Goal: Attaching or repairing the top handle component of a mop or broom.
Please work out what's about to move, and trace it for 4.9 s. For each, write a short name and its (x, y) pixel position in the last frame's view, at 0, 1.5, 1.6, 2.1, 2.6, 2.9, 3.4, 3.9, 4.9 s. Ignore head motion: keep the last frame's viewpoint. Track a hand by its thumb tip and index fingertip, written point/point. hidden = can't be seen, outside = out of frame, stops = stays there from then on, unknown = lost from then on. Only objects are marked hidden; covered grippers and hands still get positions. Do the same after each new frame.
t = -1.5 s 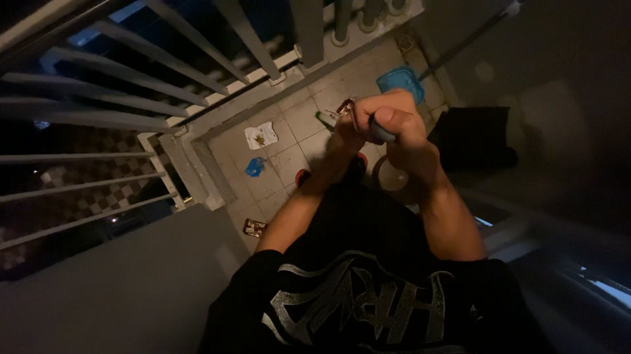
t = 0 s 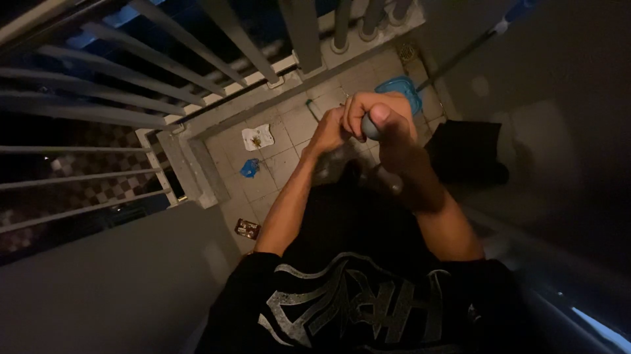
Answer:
broom with grey handle and green bristles: (353, 122) (380, 104) (381, 104) (380, 107) (369, 103) (367, 107) (370, 112) (376, 113) (362, 110)
left hand: (357, 128)/(356, 116) (386, 107)/(389, 104) (386, 107)/(388, 103) (370, 115)/(375, 114) (355, 114)/(369, 99) (364, 112)/(371, 102) (365, 112)/(371, 107) (371, 115)/(372, 101) (363, 115)/(368, 106)
right hand: (385, 106)/(363, 134) (425, 77)/(394, 102) (426, 75)/(394, 99) (440, 79)/(399, 104) (431, 76)/(393, 97) (417, 92)/(390, 117) (417, 91)/(397, 123) (426, 92)/(409, 122) (426, 86)/(395, 124)

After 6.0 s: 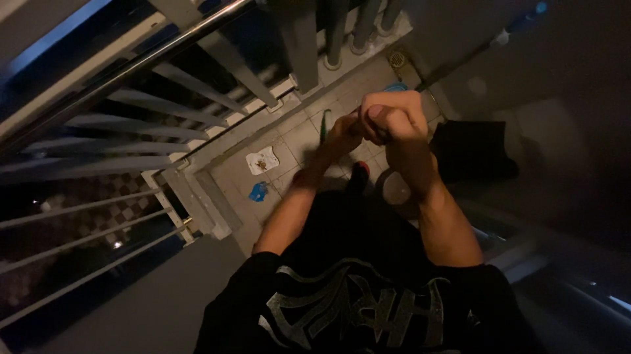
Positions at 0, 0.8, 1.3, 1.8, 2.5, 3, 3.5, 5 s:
broom with grey handle and green bristles: (357, 126) (377, 117) (422, 91) (469, 53) (486, 40) (479, 50) (471, 72) (491, 79)
dark brown snack wrapper: hidden hidden (447, 112) (482, 64) (518, 62) hidden hidden hidden
left hand: (363, 133)/(369, 126) (379, 127)/(384, 123) (414, 100)/(425, 93) (450, 69)/(452, 68) (460, 59)/(471, 46) (465, 65)/(470, 54) (450, 74)/(450, 68) (473, 67)/(465, 73)
right hand: (379, 110)/(379, 135) (405, 106)/(406, 133) (486, 67)/(463, 94) (565, 3)/(530, 38) outside/(563, 23) (531, 37)/(518, 32) (511, 76)/(503, 72) (529, 96)/(526, 79)

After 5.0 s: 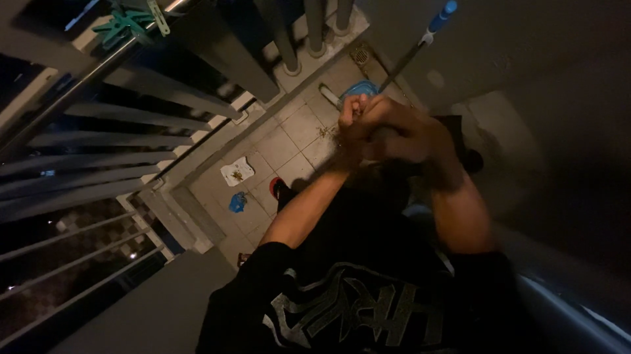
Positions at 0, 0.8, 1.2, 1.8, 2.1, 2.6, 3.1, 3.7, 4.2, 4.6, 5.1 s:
broom with grey handle and green bristles: (363, 120) (374, 117) (390, 101) (397, 103) (402, 101) (389, 108) (384, 111) (375, 117) (326, 128) (300, 124) (281, 130)
left hand: (362, 99)/(362, 102) (393, 125)/(391, 109) (384, 98)/(376, 80) (383, 94)/(385, 90) (384, 95)/(389, 93) (397, 101)/(392, 95) (401, 102)/(394, 97) (380, 102)/(385, 105) (317, 120)/(337, 111) (300, 126)/(310, 112) (279, 130)/(295, 123)
right hand: (368, 152)/(361, 136) (366, 152)/(358, 136) (403, 100)/(401, 93) (393, 103)/(401, 95) (393, 102)/(405, 94) (374, 130)/(385, 100) (368, 136)/(379, 109) (351, 138)/(364, 121) (288, 143)/(302, 132) (245, 138)/(262, 127) (233, 139)/(250, 132)

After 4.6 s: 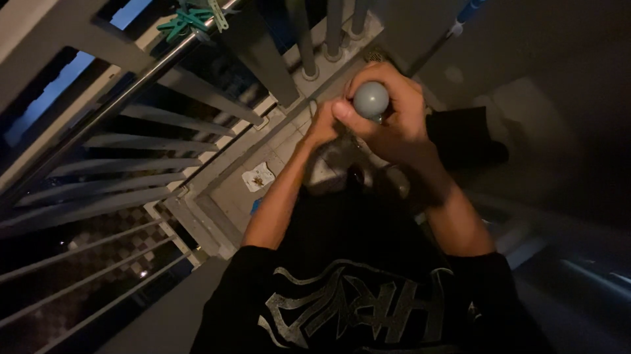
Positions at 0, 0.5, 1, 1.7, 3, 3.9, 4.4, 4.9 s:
broom with grey handle and green bristles: (361, 106) (337, 118) (313, 119) (302, 138) (285, 161) (284, 156) (297, 158) (283, 160)
left hand: (348, 117)/(356, 103) (324, 125)/(340, 116) (319, 121)/(324, 118) (319, 139)/(325, 127) (305, 158)/(299, 138) (304, 149)/(304, 139) (317, 150)/(319, 141) (306, 160)/(308, 147)
right hand: (336, 106)/(352, 94) (309, 118)/(325, 110) (274, 110)/(291, 115) (254, 128)/(270, 140) (270, 172)/(278, 175) (255, 158)/(266, 161) (258, 161)/(267, 165) (242, 171)/(253, 168)

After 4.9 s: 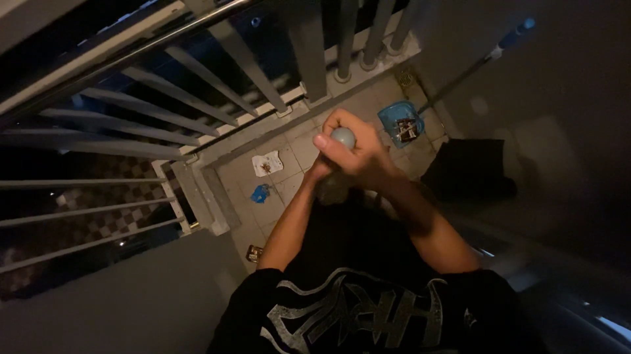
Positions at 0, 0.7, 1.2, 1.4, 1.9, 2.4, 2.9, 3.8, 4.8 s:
broom with grey handle and green bristles: (339, 144) (340, 137) (348, 136) (352, 135) (357, 137) (350, 129) (343, 131) (354, 136) (367, 133)
left hand: (350, 151)/(352, 138) (342, 142)/(349, 133) (349, 140)/(347, 123) (342, 128)/(360, 130) (365, 139)/(362, 138) (360, 124)/(360, 135) (319, 167)/(346, 142) (363, 137)/(362, 140) (365, 138)/(372, 127)
right hand: (321, 142)/(328, 141) (354, 123)/(349, 143) (359, 118)/(353, 139) (367, 114)/(358, 137) (356, 117)/(355, 133) (351, 108)/(347, 127) (347, 111)/(345, 133) (353, 121)/(353, 135) (392, 112)/(386, 132)

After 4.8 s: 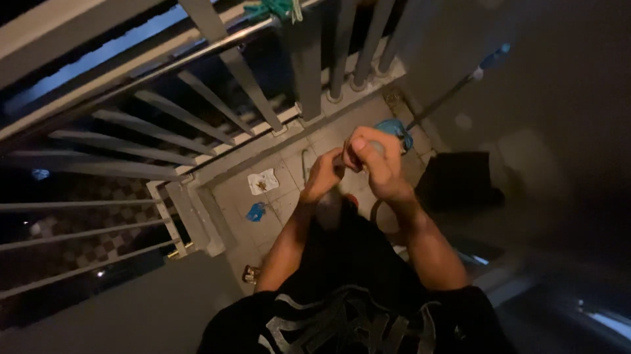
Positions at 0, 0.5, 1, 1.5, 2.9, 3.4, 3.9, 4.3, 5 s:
broom with grey handle and green bristles: (343, 159) (366, 156) (377, 156) (374, 155) (363, 153) (362, 155) stops
left hand: (346, 162)/(351, 152) (368, 159)/(368, 153) (376, 160)/(379, 151) (373, 159)/(376, 155) (362, 152)/(364, 153) (359, 159)/(360, 159) (363, 160)/(366, 157) (366, 157)/(368, 157) (369, 153)/(370, 150)
right hand: (357, 142)/(355, 160) (388, 132)/(390, 155) (402, 133)/(403, 155) (393, 136)/(393, 157) (374, 137)/(380, 155) (376, 139)/(380, 157) (380, 143)/(384, 159) (377, 145)/(383, 160) (364, 151)/(366, 164)

